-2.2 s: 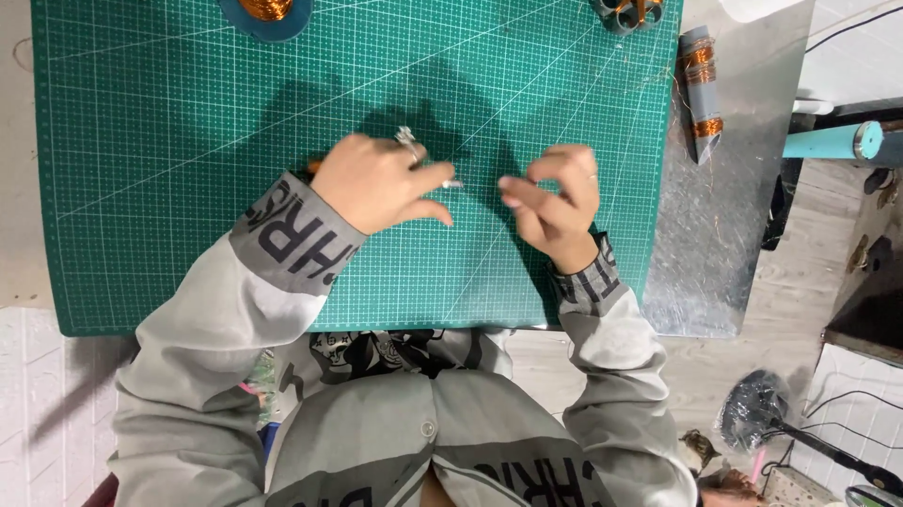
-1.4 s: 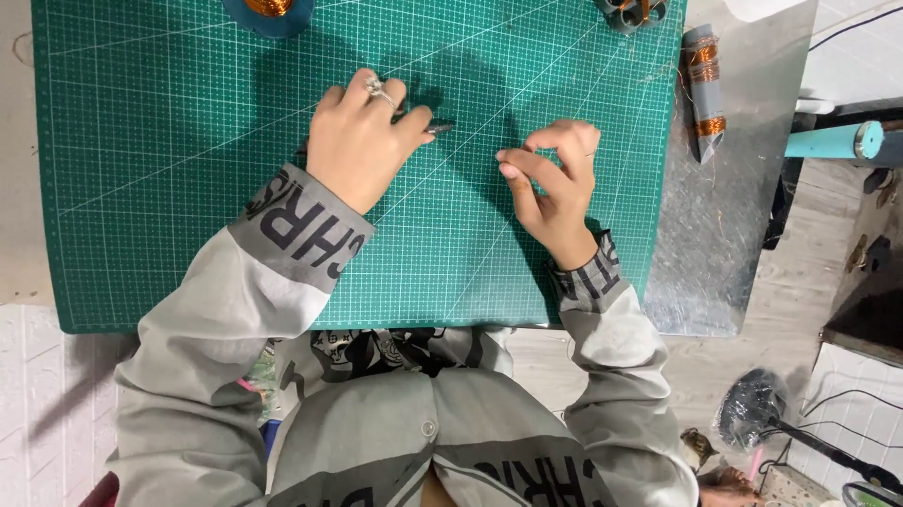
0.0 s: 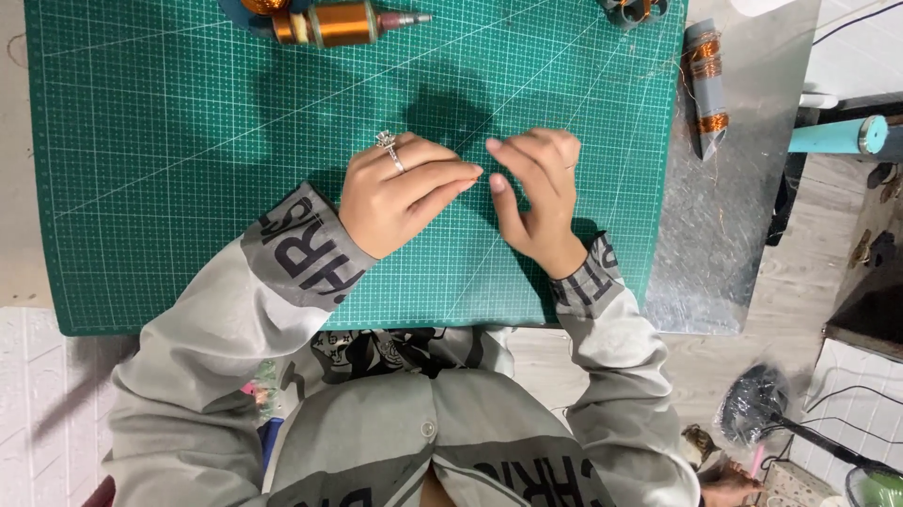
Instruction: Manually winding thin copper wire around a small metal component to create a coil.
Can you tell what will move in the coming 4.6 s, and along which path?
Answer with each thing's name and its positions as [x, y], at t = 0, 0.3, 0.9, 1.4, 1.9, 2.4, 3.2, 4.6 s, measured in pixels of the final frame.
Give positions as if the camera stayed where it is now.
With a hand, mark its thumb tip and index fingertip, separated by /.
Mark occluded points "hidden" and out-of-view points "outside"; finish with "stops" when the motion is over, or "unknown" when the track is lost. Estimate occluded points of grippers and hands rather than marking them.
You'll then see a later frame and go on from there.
tiny copper wire coil component: [483, 172] [486, 182] [479, 182] [476, 178] [478, 174] [474, 180] [486, 192] [483, 213]
left hand: [467, 173]/[476, 173] [473, 179]/[482, 182] [468, 178]/[471, 183] [468, 174]/[463, 184] [469, 173]/[473, 164] [473, 177]/[481, 172] [481, 196]/[488, 188] [482, 207]/[489, 207]
right hand: [500, 169]/[484, 141] [487, 175]/[474, 173] [488, 170]/[486, 175] [488, 176]/[479, 178] [489, 179]/[478, 181] [476, 187]/[469, 189] [478, 191]/[487, 187] [476, 200]/[486, 200]

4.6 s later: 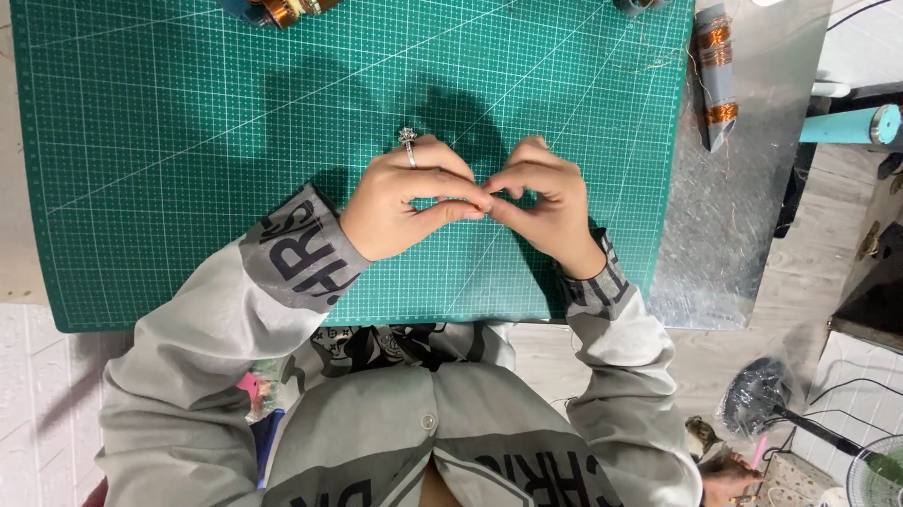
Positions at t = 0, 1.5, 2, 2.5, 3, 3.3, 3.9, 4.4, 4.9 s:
tiny copper wire coil component: [483, 208] [477, 190] [482, 199] [479, 195] [483, 190] [482, 196] [479, 188] [478, 196] [479, 188]
left hand: [481, 202]/[488, 203] [470, 179]/[473, 180] [473, 187]/[482, 188] [471, 189]/[480, 192] [476, 192]/[485, 181] [473, 184]/[482, 188] [470, 181]/[476, 187] [472, 194]/[475, 195] [471, 190]/[479, 185]
right hand: [475, 194]/[485, 194] [489, 207]/[481, 196] [496, 201]/[486, 200] [489, 188]/[481, 188] [486, 187]/[487, 184] [482, 200]/[484, 195] [492, 202]/[484, 188] [487, 192]/[484, 189] [485, 190]/[486, 192]

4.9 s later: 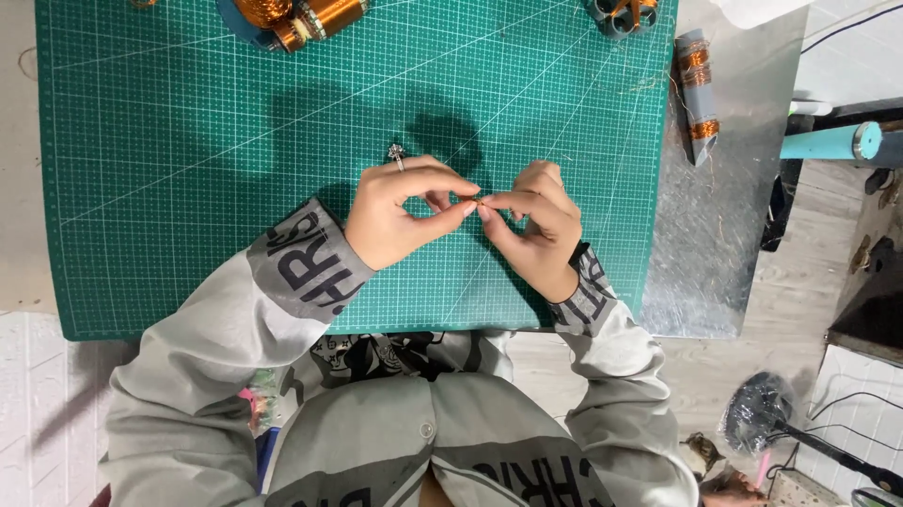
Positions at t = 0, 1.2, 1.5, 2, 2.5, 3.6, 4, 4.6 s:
left hand: [468, 200]/[475, 195] [467, 204]/[471, 202] [468, 199]/[474, 200] [464, 200]/[473, 201] [462, 196]/[472, 194] [469, 214]/[478, 217] [472, 216]/[472, 203] [471, 216]/[473, 206]
right hand: [482, 200]/[482, 203] [477, 200]/[480, 201] [479, 200]/[482, 193] [475, 204]/[474, 193] [481, 209]/[475, 198] [468, 218]/[472, 211] [471, 207]/[471, 202] [467, 207]/[470, 202]

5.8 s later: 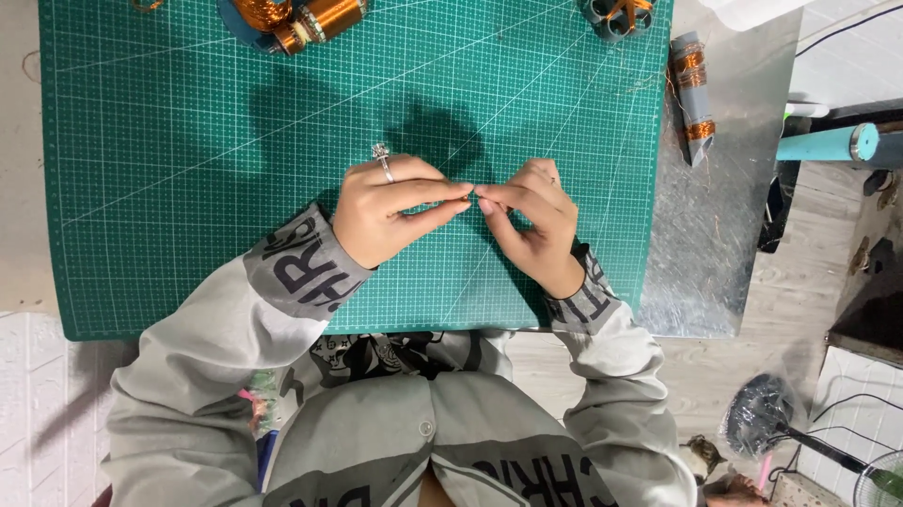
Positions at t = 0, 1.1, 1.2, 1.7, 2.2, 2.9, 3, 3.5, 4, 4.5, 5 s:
tiny copper wire coil component: [470, 197] [465, 194] [464, 194] [461, 197] [465, 206] [473, 215] [473, 217] [473, 226] [472, 219] stops
left hand: [463, 196]/[470, 193] [463, 195]/[466, 187] [462, 195]/[466, 187] [462, 195]/[464, 192] [463, 201]/[464, 201] [470, 208]/[469, 211] [471, 210]/[469, 215] [472, 219]/[473, 221] [471, 217]/[470, 215] [470, 216]/[468, 211] [479, 224]/[476, 211]
right hand: [486, 193]/[475, 184] [477, 199]/[467, 191] [476, 199]/[466, 193] [480, 203]/[469, 192] [481, 213]/[470, 210] [475, 211]/[472, 202] [474, 213]/[469, 202] [467, 226]/[472, 220] stops

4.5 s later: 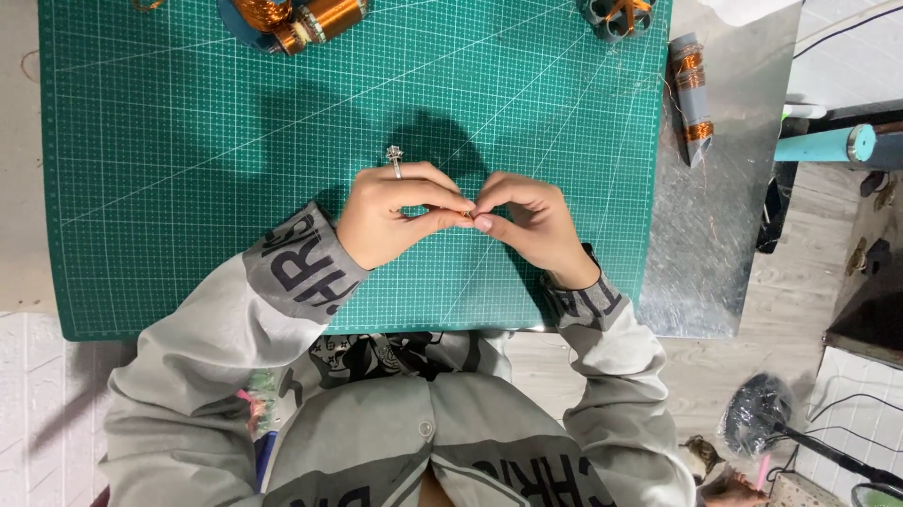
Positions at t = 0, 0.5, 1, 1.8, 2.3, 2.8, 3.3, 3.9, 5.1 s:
tiny copper wire coil component: [470, 215] [468, 218] [470, 221] [468, 205] [466, 204] [466, 211] [468, 216] [472, 224] [472, 235]
left hand: [470, 216]/[468, 210] [479, 224]/[476, 211] [479, 230]/[477, 217] [467, 204]/[473, 197] [468, 207]/[476, 200] [472, 218]/[475, 204] [473, 221]/[478, 211] [474, 228]/[480, 220] [478, 243]/[481, 230]

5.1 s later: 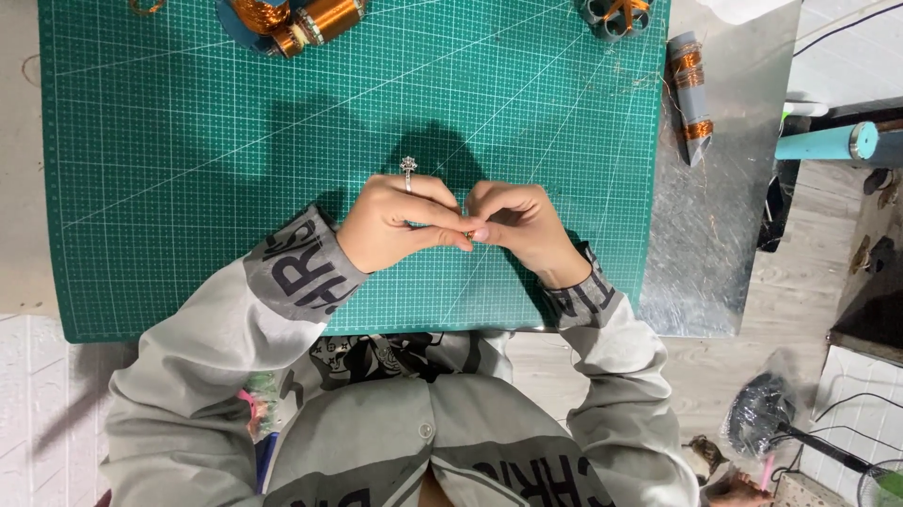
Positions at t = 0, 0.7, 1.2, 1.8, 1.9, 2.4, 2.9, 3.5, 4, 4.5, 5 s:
tiny copper wire coil component: [470, 235] [472, 228] [469, 215] [476, 220] [476, 220] [473, 221] [475, 225] [475, 229] [473, 230] [472, 211] [468, 202]
left hand: [476, 243]/[478, 231] [475, 229]/[483, 225] [469, 215]/[478, 210] [471, 221]/[477, 217] [472, 219]/[478, 217] [469, 220]/[478, 215] [470, 223]/[479, 221] [470, 230]/[477, 225] [465, 228]/[481, 227] [462, 211]/[476, 206] [458, 203]/[473, 192]
right hand: [464, 232]/[467, 230] [464, 224]/[471, 216] [466, 214]/[478, 217] [466, 212]/[479, 217] [467, 211]/[478, 216] [465, 211]/[472, 216] [467, 211]/[476, 216] [475, 214]/[470, 223] [487, 224]/[486, 238] [477, 204]/[472, 201] [478, 202]/[472, 199]

